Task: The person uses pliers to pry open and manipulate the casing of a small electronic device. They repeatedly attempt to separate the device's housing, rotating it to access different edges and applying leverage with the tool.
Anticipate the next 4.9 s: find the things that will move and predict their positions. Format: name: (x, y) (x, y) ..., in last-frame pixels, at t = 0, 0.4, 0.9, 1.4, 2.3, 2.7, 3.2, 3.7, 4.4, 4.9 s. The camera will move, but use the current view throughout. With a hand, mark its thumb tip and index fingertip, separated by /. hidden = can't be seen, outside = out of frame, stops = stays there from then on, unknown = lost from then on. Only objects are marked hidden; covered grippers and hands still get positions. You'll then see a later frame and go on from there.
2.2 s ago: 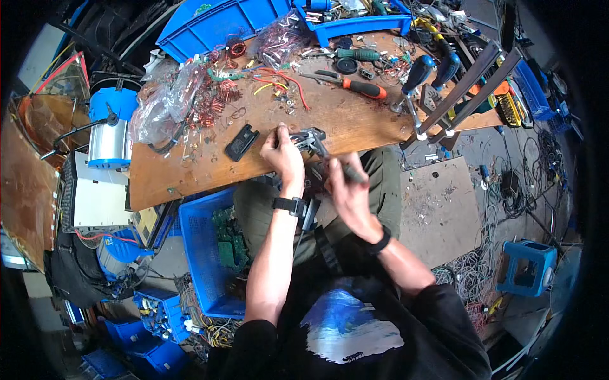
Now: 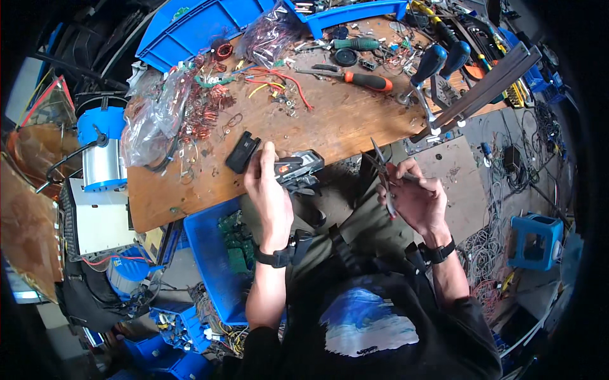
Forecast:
black handheld radio with belt clip: (295, 167) (291, 171) (293, 167) (300, 171) (325, 189) (330, 191) (328, 202) (330, 204) (317, 204) (317, 203)
red and gray needle-nose pliers: (386, 174) (377, 166) (369, 175) (377, 192) (384, 172) (394, 171) (387, 180) (386, 181) (386, 187) (370, 202)
left hand: (260, 145)/(269, 150) (246, 153)/(264, 163) (250, 148)/(265, 152) (265, 152)/(275, 149) (317, 195)/(307, 192) (332, 200)/(314, 182) (334, 207)/(316, 182) (335, 209)/(320, 185) (328, 209)/(307, 188) (325, 207)/(305, 187)
right hand: (429, 172)/(400, 174) (417, 163)/(381, 158) (404, 190)/(361, 170) (383, 227)/(365, 195) (351, 205)/(349, 171) (355, 200)/(354, 173) (348, 215)/(349, 185) (352, 211)/(350, 190) (381, 215)/(382, 197) (385, 224)/(372, 192)

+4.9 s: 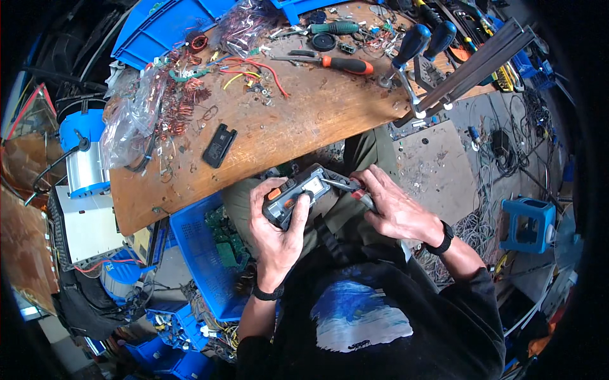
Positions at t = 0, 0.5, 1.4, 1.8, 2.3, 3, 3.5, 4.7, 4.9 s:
black handheld radio with belt clip: (296, 195) (292, 200) (299, 213) (298, 227) (282, 228) (298, 208) (301, 227) (299, 207) (300, 202)
red and gray needle-nose pliers: (354, 191) (349, 196) (355, 213) (358, 227) (364, 222) (351, 206) (359, 231) (355, 213) (360, 208)
left hand: (305, 199)/(282, 179) (286, 201)/(278, 185) (285, 199)/(295, 202) (293, 215)/(302, 216) (253, 203)/(281, 208) (275, 194)/(289, 194) (286, 207)/(302, 210) (269, 200)/(299, 190) (288, 203)/(295, 188)
right hand: (370, 213)/(355, 180) (366, 217)/(359, 194) (375, 233)/(368, 211) (381, 246)/(368, 225) (376, 237)/(371, 224) (371, 228)/(359, 202) (382, 245)/(369, 228) (363, 223)/(366, 202) (366, 217)/(369, 198)

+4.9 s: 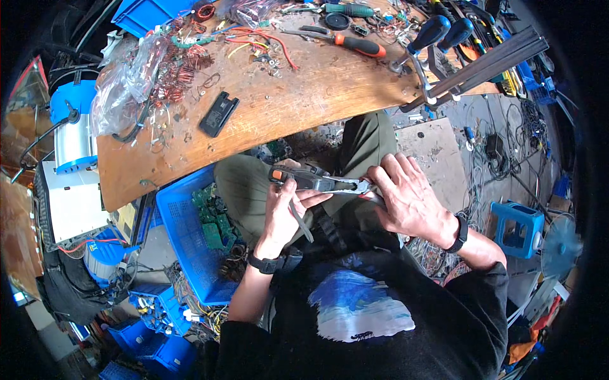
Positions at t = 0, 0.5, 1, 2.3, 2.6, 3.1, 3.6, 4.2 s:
black handheld radio with belt clip: (301, 179) (297, 179) (299, 181) (287, 164) (288, 164) (290, 178) (291, 170) (285, 170)
red and gray needle-nose pliers: (364, 188) (368, 185) (365, 186) (360, 190) (357, 189) (394, 126) (363, 156) (359, 157)
left hand: (289, 179)/(296, 164) (269, 173)/(291, 155) (282, 185)/(289, 155) (286, 166)/(274, 145) (294, 165)/(282, 151) (294, 184)/(275, 161) (286, 168)/(280, 155) (285, 166)/(271, 155)
right hand: (370, 198)/(374, 179) (375, 196)/(379, 176) (379, 199)/(376, 175) (372, 205)/(353, 208) (367, 204)/(349, 206) (397, 138)/(381, 142) (397, 166)/(364, 138) (388, 166)/(358, 140)

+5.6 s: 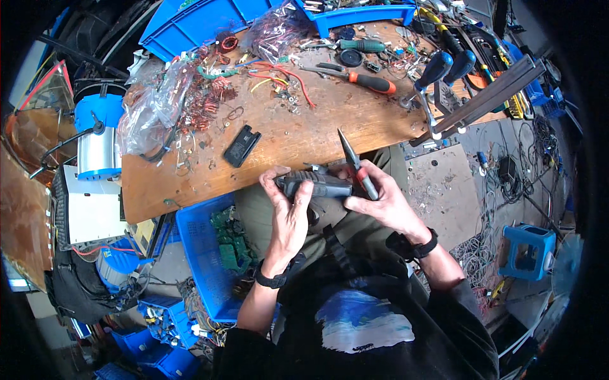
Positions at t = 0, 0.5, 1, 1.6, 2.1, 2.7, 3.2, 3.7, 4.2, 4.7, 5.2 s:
black handheld radio with belt clip: (313, 185) (315, 188) (312, 187) (308, 186) (311, 186) (313, 189) (316, 185) (319, 183) (310, 187) (317, 194) (324, 202)
red and gray needle-nose pliers: (358, 169) (363, 168) (369, 169) (365, 169) (355, 167) (354, 184) (378, 160) (370, 159) (380, 176) (376, 180) (362, 173)
left hand: (300, 182)/(284, 167) (324, 193)/(289, 168) (327, 193)/(287, 168) (284, 176)/(318, 179) (284, 176)/(321, 173) (295, 180)/(322, 178) (294, 180)/(322, 178) (295, 188)/(291, 174) (298, 187)/(291, 175) (310, 192)/(302, 177) (334, 207)/(314, 185)
right hand: (343, 203)/(346, 176) (344, 195)/(345, 177) (344, 201)/(346, 182) (342, 198)/(345, 179) (337, 192)/(341, 177) (340, 198)/(343, 173) (355, 186)/(357, 166) (348, 181)/(350, 173) (376, 190)/(363, 180) (365, 198)/(361, 185) (342, 194)/(347, 184)

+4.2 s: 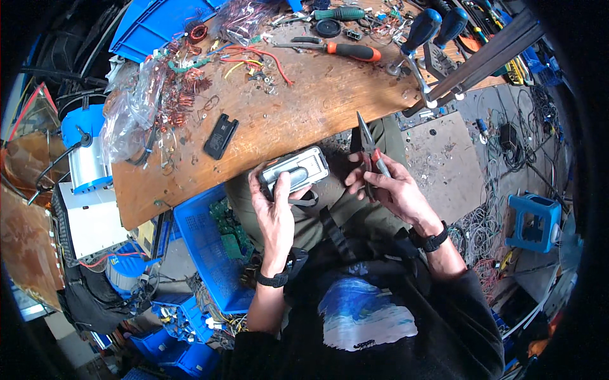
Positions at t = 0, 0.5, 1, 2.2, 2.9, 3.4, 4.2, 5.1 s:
black handheld radio with belt clip: (294, 173) (302, 180) (310, 187) (312, 184) (297, 190) (293, 173) (301, 184) (302, 182)
red and gray needle-nose pliers: (371, 153) (366, 158) (350, 152) (368, 166) (368, 180) (350, 182) (352, 194) (350, 194)
left hand: (280, 175)/(273, 161) (294, 178)/(283, 163) (321, 192)/(297, 171) (319, 190)/(285, 168) (287, 169)/(274, 158) (293, 156)/(276, 148) (301, 166)/(281, 162) (300, 163)/(288, 158)
right hand: (367, 169)/(352, 158) (355, 179)/(351, 164) (328, 178)/(334, 165) (330, 189)/(345, 163) (389, 211)/(371, 183) (371, 205)/(357, 171) (372, 216)/(368, 193) (366, 217)/(361, 188)

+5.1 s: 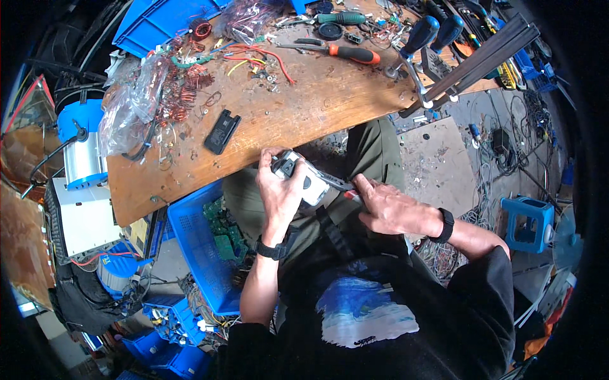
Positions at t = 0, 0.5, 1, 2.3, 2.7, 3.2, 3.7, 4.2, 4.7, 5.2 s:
black handheld radio with belt clip: (302, 178) (297, 184) (296, 187) (298, 180) (288, 194) (292, 186) (316, 191) (328, 191) (332, 193) (334, 192)
red and gray needle-nose pliers: (348, 191) (346, 200) (347, 208) (345, 200) (347, 205) (356, 189) (356, 160) (373, 165) (374, 168) (367, 179)
left hand: (300, 160)/(289, 154) (301, 167)/(285, 154) (304, 174)/(289, 157) (313, 178)/(298, 161) (300, 185)/(287, 166) (308, 182)/(283, 159) (334, 201)/(299, 168) (333, 213)/(320, 177) (326, 211)/(321, 187) (317, 203)/(315, 190)
right hand: (364, 213)/(359, 184) (366, 225)/(358, 204) (365, 236)/(354, 221) (368, 215)/(363, 192) (373, 219)/(363, 202) (379, 206)/(369, 182) (335, 197)/(330, 173) (345, 195)/(338, 168) (344, 200)/(336, 173) (332, 216)/(335, 176)

